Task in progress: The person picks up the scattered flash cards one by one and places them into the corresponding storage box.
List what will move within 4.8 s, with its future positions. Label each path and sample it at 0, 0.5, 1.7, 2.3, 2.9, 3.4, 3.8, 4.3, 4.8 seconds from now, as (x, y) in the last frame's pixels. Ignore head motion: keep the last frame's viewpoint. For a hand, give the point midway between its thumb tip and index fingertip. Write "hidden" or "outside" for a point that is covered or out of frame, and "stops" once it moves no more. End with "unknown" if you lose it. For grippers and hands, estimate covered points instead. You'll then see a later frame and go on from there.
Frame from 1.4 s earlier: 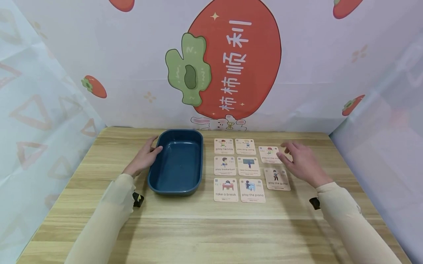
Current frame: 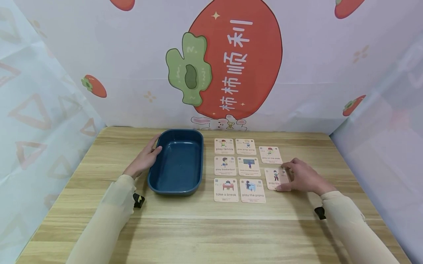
"play the guitar" flash card: (278, 179) (277, 179) (279, 179) (279, 176) (279, 173) (279, 167) (276, 164) (268, 159) (259, 156)
right hand: (280, 178) (281, 181) (284, 182) (287, 174) (288, 167) (290, 165) (288, 161) (281, 157) (272, 154)

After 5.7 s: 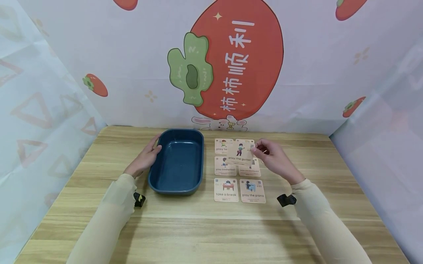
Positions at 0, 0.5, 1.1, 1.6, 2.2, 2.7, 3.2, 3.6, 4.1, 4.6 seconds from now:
"play the guitar" flash card: (241, 153) (231, 152) (218, 153) (208, 153) (201, 156) (195, 158) (191, 161) (191, 165) (186, 168) (184, 169)
right hand: (253, 151) (244, 150) (231, 151) (221, 150) (212, 152) (206, 153) (200, 157) (197, 162) stops

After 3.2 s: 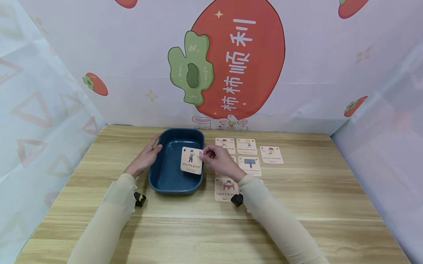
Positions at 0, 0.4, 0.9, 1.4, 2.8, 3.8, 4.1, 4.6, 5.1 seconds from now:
"play the guitar" flash card: (192, 161) (191, 164) (186, 167) stops
right hand: (200, 157) (198, 162) (198, 161) (201, 161) (239, 157) (261, 155) (266, 155) (273, 154) (274, 155)

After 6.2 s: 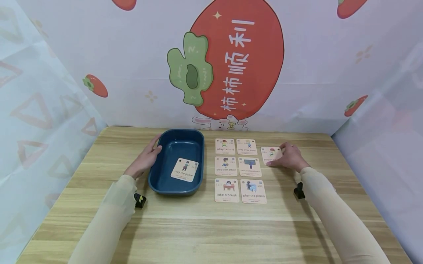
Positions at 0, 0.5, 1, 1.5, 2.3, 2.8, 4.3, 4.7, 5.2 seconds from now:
"play on the slide" flash card: (273, 155) (275, 155) (275, 157) (275, 156) (277, 153) (275, 149) (254, 148) (245, 148) (234, 149)
right hand: (275, 156) (281, 154) (284, 156) (287, 156) (288, 154) (286, 150) (265, 149) (255, 149) (244, 149)

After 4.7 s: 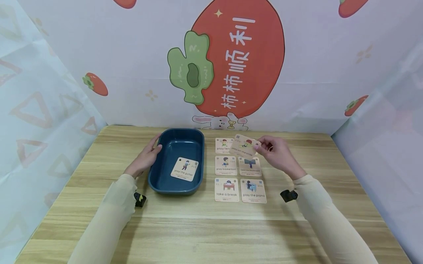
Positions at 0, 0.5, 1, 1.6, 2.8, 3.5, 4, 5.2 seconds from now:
"play on the slide" flash card: (245, 147) (235, 147) (225, 148) (215, 152) (201, 159) (196, 163) (196, 166) (190, 169)
right hand: (255, 148) (245, 148) (236, 149) (225, 152) (211, 157) (206, 161) (203, 162) (200, 165)

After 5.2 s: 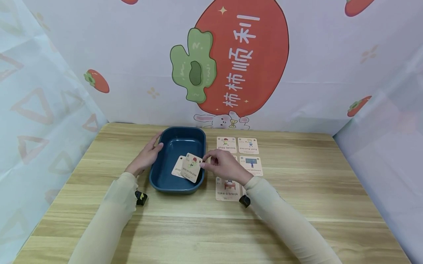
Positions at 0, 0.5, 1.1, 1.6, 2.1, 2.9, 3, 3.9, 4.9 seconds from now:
"play on the slide" flash card: (191, 168) (183, 172) stops
right hand: (201, 164) (204, 163) (215, 164) (229, 165) (241, 166) (252, 173) (253, 174) (256, 186) (259, 191)

